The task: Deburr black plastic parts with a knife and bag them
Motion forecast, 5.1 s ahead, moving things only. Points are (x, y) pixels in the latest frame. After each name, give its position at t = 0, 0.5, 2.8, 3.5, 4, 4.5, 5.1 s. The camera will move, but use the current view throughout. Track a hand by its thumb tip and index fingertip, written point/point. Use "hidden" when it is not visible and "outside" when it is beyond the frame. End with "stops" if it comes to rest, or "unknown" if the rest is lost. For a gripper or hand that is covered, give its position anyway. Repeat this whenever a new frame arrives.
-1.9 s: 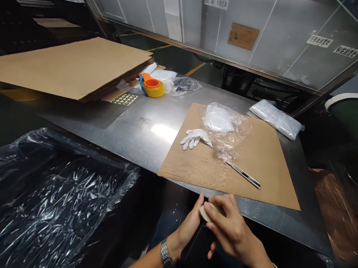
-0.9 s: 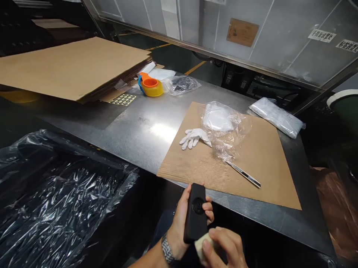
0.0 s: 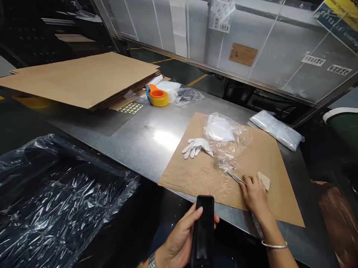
black plastic housing: (204, 232) (203, 240) (182, 206) (182, 206) (173, 206) (172, 205) (177, 205)
cream-handled utility knife: (245, 185) (247, 187) (199, 258) (197, 257) (195, 252) (194, 251) (203, 241)
left hand: (204, 206)/(212, 203) (201, 209)/(215, 209) (167, 189)/(176, 175) (166, 193)/(173, 175) (152, 197)/(163, 178) (148, 201)/(160, 179) (159, 193)/(168, 179)
right hand: (243, 182)/(243, 178) (226, 207)/(221, 204) (194, 253)/outside (191, 250)/outside (195, 252)/(194, 237) (199, 249)/(197, 237) (209, 243)/(202, 226)

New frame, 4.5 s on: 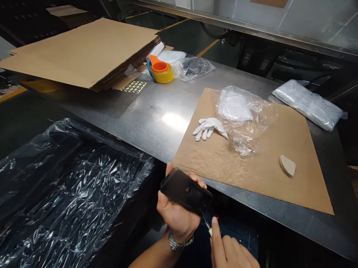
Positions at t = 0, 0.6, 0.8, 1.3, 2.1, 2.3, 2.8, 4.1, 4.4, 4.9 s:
black plastic housing: (187, 191) (192, 189) (195, 194) (199, 195) (202, 195) (201, 195) (200, 195) (202, 196) stops
cream-handled utility knife: (215, 240) (224, 231) (232, 228) (232, 239) (224, 250) (234, 229) (242, 238) (244, 236) (246, 238) (227, 254)
left hand: (159, 187)/(171, 163) (172, 178)/(181, 162) (178, 174)/(186, 162) (183, 173)/(193, 161) (191, 170)/(202, 163) (189, 172)/(198, 163) (186, 173)/(196, 161) (191, 172)/(198, 162) (194, 171)/(200, 163) (192, 176)/(197, 161)
right hand: (218, 232)/(215, 220) (229, 228)/(220, 211) (230, 225)/(225, 206) (225, 237)/(219, 221) (219, 235)/(215, 244) (224, 230)/(223, 230) (231, 232)/(228, 222) (232, 229)/(236, 240) (230, 227)/(235, 237) (216, 229)/(218, 258)

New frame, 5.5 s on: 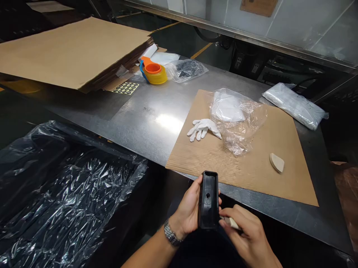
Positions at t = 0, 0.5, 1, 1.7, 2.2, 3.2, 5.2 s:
black plastic housing: (209, 200) (216, 212) (221, 233) (217, 218) (213, 210) (211, 208) (212, 220)
cream-handled utility knife: (235, 224) (227, 221) (247, 194) (238, 206) (246, 218) (251, 228) (247, 213)
left hand: (205, 176)/(221, 192) (216, 186)/(226, 205) (222, 197)/(236, 226) (217, 190)/(221, 184) (211, 184)/(226, 204) (208, 182)/(214, 176) (216, 195)/(214, 181)
right hand: (224, 223)/(219, 219) (212, 221)/(225, 231) (233, 185)/(234, 201) (224, 205)/(224, 186) (231, 223)/(227, 192) (255, 226)/(235, 201) (239, 211)/(235, 202)

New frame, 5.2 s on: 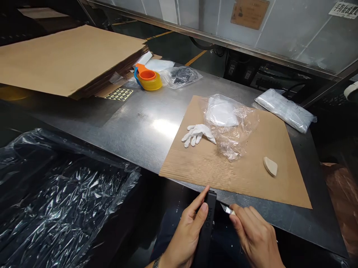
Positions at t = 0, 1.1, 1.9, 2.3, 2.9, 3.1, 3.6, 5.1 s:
black plastic housing: (206, 229) (205, 231) (203, 235) (209, 229) (206, 220) (214, 207) (228, 197) (234, 207)
cream-handled utility knife: (241, 220) (241, 213) (241, 194) (246, 185) (249, 177) stops
left hand: (210, 203)/(209, 188) (208, 203)/(209, 190) (208, 204)/(215, 197) (207, 199)/(207, 188) (199, 186)/(214, 196) (196, 183)/(194, 178) (192, 186)/(192, 188) (187, 210)/(192, 188)
right hand: (233, 218)/(229, 208) (235, 211)/(231, 204) (227, 188)/(228, 200) (235, 179)/(234, 180) (236, 183)/(236, 174) (216, 248)/(213, 198) (228, 198)/(226, 185) (230, 188)/(222, 182)

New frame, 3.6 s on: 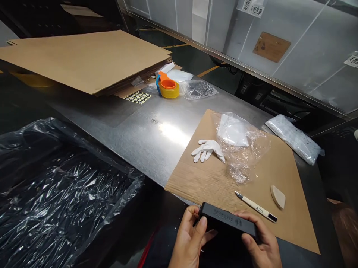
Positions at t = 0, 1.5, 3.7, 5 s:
black plastic housing: (228, 223) (235, 237) (215, 189) (215, 189)
small clear plastic bag: hidden hidden (238, 154) (227, 180)
left hand: (206, 214)/(203, 215) (202, 247)/(205, 216) unknown
right hand: (242, 235)/(239, 218) (246, 224)/(235, 214) (246, 141)/(244, 146) (236, 178)/(239, 186)

